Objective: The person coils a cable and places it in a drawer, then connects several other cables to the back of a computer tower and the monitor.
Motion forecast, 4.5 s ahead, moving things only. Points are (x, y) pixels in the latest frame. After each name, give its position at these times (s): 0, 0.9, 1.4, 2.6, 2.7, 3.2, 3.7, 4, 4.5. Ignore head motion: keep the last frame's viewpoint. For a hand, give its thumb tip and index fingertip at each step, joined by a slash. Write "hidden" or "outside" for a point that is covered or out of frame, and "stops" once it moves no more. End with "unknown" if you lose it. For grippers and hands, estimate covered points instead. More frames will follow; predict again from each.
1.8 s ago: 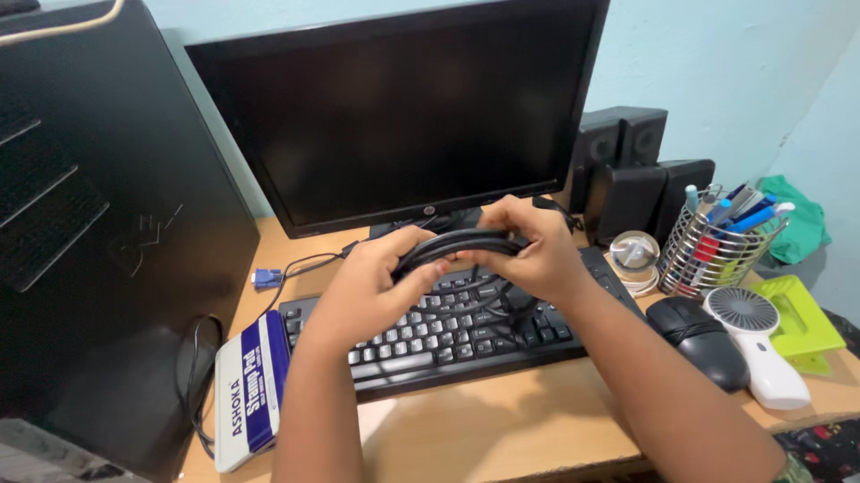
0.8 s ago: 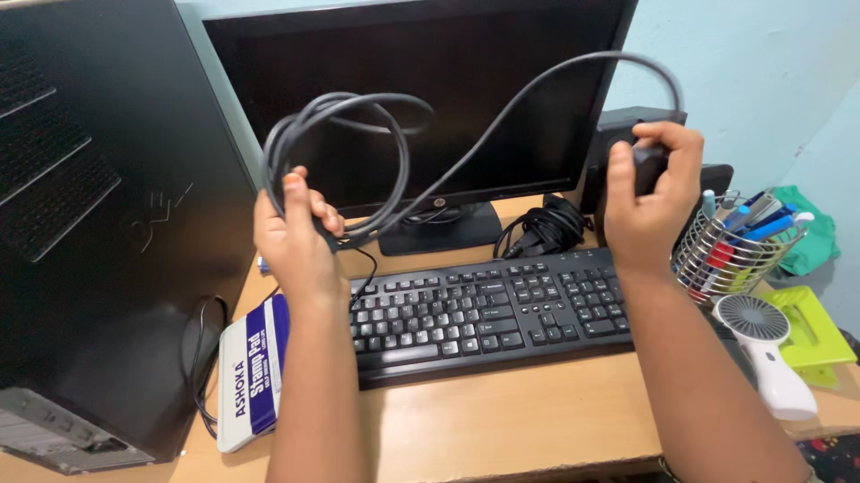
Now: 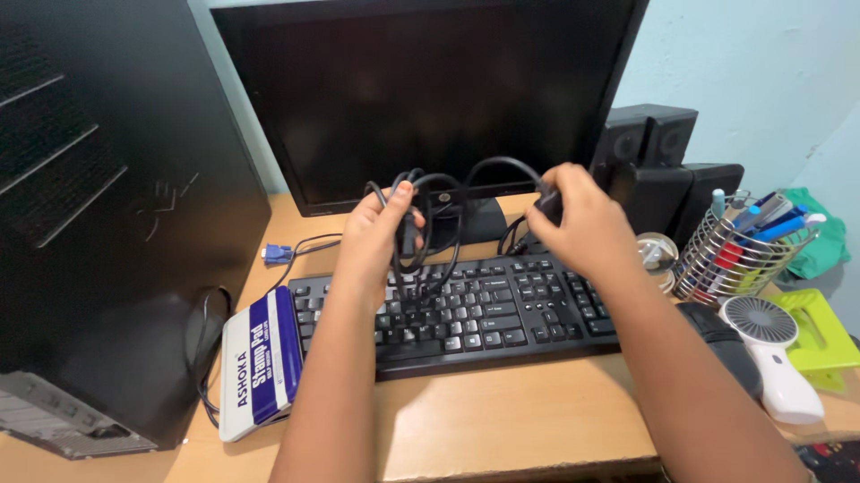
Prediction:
black three-pin power cable: (430, 228) (448, 214) (459, 171) (498, 197) (492, 201) (479, 240) (469, 219) (493, 209) (491, 230)
left hand: (405, 184)/(415, 198) (455, 235)/(464, 202) (298, 175)/(336, 191) (372, 176)/(394, 179) (367, 173)/(388, 174) (453, 210)/(448, 197) (373, 180)/(390, 182) (402, 215)/(412, 240) (465, 231)/(442, 160)
right hand: (529, 209)/(549, 185) (475, 231)/(490, 245) (623, 152)/(615, 157) (544, 179)/(512, 153) (582, 172)/(536, 194) (523, 194)/(526, 203) (527, 189)/(507, 219) (573, 159)/(550, 186) (547, 184)/(565, 215)

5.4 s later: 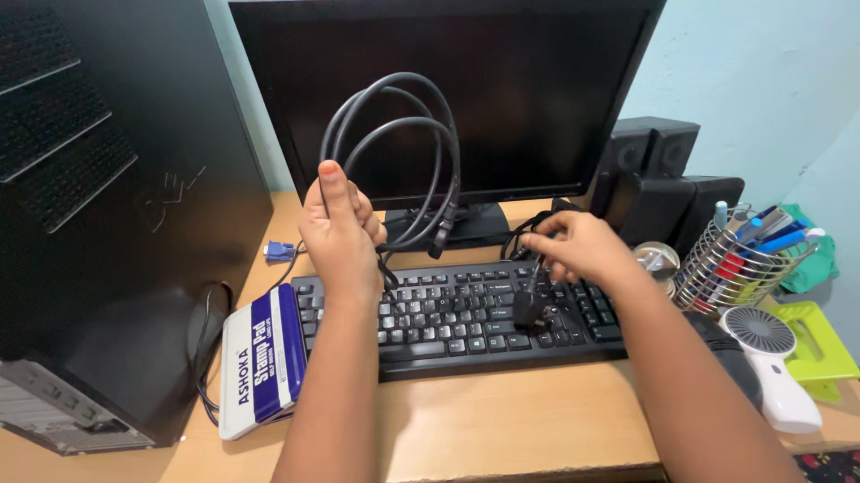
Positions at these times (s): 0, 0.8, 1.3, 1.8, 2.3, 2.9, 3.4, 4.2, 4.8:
black three-pin power cable: (392, 168) (410, 224) (415, 183) (402, 193) (454, 217) (458, 225) (468, 320) (477, 280) outside
left hand: (322, 167)/(345, 212) (343, 177)/(386, 199) (336, 186)/(361, 208) (325, 181)/(348, 195) (392, 208)/(414, 224) (429, 212)/(395, 192) (454, 243)/(456, 260) (428, 227)/(444, 222) outside
right hand: (526, 240)/(540, 236) (451, 293)/(428, 285) (468, 276)/(535, 168) (483, 243)/(477, 224) (526, 214)/(510, 192) (510, 217)/(489, 226) (500, 277)/(479, 268) (515, 231)/(500, 214) outside

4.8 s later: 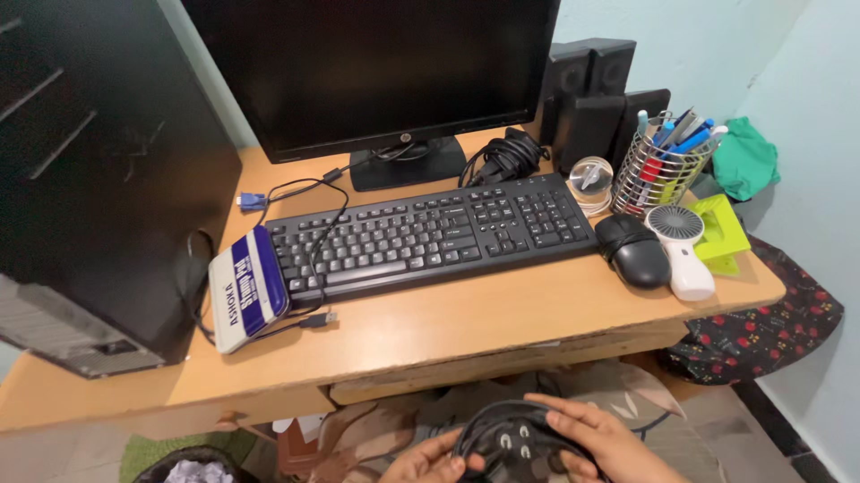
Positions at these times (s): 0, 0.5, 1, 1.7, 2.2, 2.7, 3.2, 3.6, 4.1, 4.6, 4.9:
black three-pin power cable: (517, 440) (489, 393) (546, 349) stops
black wired mouse: (633, 251) (633, 251) (633, 251) (622, 266) (480, 185) (473, 184) (586, 106) (467, 176) (691, 67) (610, 222) (609, 262)
left hand: (465, 454)/(478, 422) (468, 384)/(463, 389) (522, 400)/(509, 370) (444, 282)/(429, 246) (455, 195)/(436, 167) (396, 184)/(382, 186) (270, 181)/(253, 186) (450, 214)/(414, 150) (383, 176)/(385, 173) (362, 190)/(363, 184) (373, 203)/(373, 194)
right hand: (549, 414)/(528, 399) (551, 338)/(541, 332) (577, 369)/(580, 353) (610, 285)/(636, 239) (493, 168)/(474, 166) (485, 187)/(484, 151) (595, 114)/(606, 101) (485, 183)/(471, 155) (682, 97)/(719, 54) (595, 249)/(618, 209) (594, 289)/(618, 248)

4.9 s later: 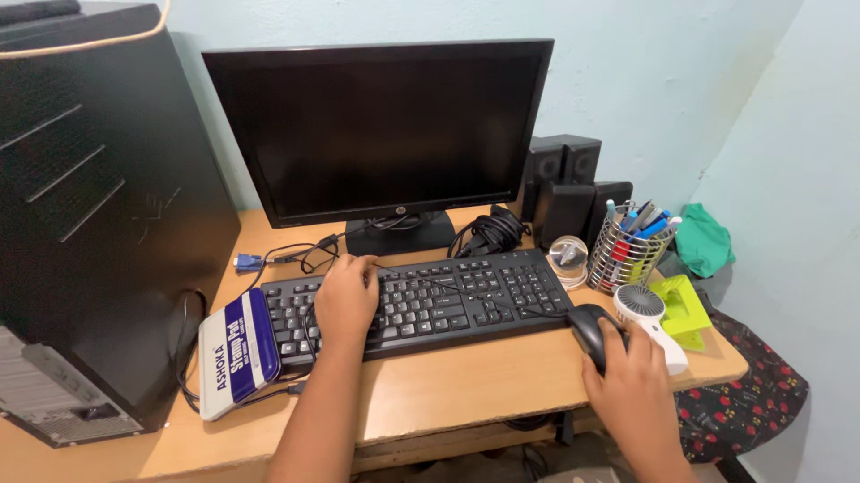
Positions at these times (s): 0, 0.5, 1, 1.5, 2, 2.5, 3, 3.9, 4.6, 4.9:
black power adapter with wrapped cord: (492, 233) (487, 235) (482, 230) (474, 186) (440, 182) (443, 265) (404, 349) (386, 379) (430, 306) (442, 308)
left hand: (373, 268)/(374, 259) (371, 274)/(360, 256) (377, 267)/(361, 248) (372, 260)/(367, 243) (462, 314)/(446, 248) (387, 320)/(375, 311) (336, 279)/(361, 291) (326, 317)/(330, 297) (368, 372)/(374, 360) (396, 348)/(401, 338)
right hand: (584, 359)/(603, 320) (513, 245)/(482, 216) (500, 248)/(469, 211) (472, 220)/(472, 165) (436, 220)/(445, 148) (449, 297)/(441, 229) (420, 361)/(393, 308) (400, 331)/(362, 347) (466, 249)/(429, 263) (472, 251)/(438, 266)

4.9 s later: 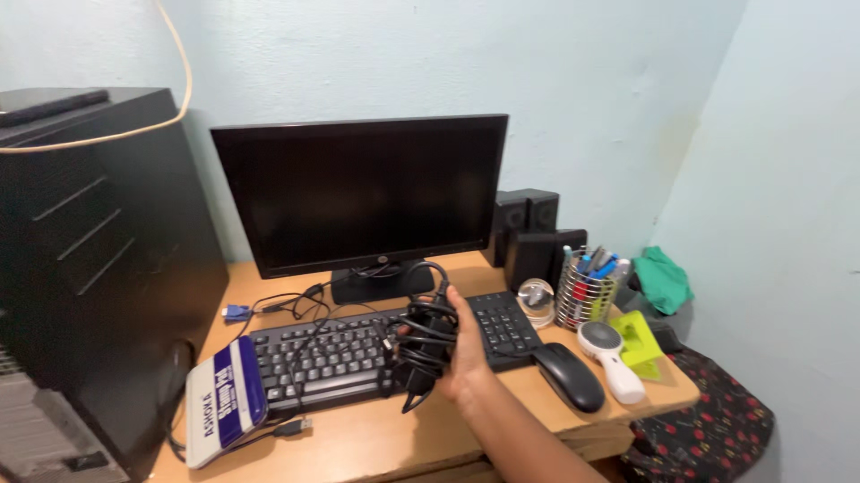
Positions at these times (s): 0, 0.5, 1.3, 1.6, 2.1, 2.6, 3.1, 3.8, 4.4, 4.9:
black power adapter with wrapped cord: (427, 338) (410, 355) (328, 421) (320, 429) (250, 479) outside outside outside hidden hidden
left hand: (386, 377)/(391, 368) (398, 414)/(396, 401) outside outside outside outside outside outside outside outside
right hand: (453, 287)/(423, 301) (435, 292)/(401, 308) (341, 354)/(311, 379) (325, 364)/(297, 392) (233, 415)/(212, 446) outside outside outside/(187, 481) outside (177, 463)/(178, 436)

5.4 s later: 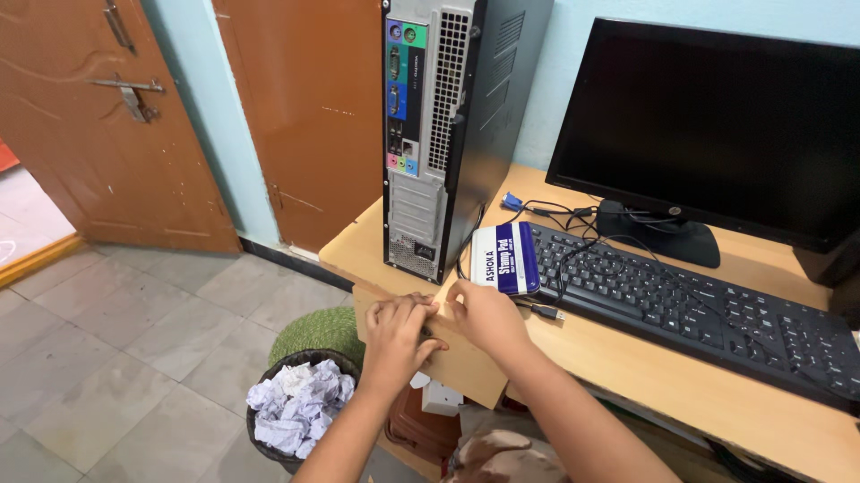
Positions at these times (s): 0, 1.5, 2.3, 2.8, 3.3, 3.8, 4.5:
blue and white Ashoka stamp pad: (504, 258) (504, 258) (504, 258) (504, 258) (504, 258) (498, 260) (764, 295)
left hand: (446, 348)/(431, 307) (419, 294)/(428, 303) (325, 351)/(333, 349) (277, 361)/(279, 353) (362, 320)/(356, 317) (468, 311)/(461, 304) (566, 341)/(556, 292)
right hand: (454, 305)/(455, 302) (469, 299)/(468, 297) (439, 324)/(437, 313) (363, 370)/(364, 364) (456, 323)/(450, 306) (530, 291)/(514, 268) (802, 342)/(803, 314)

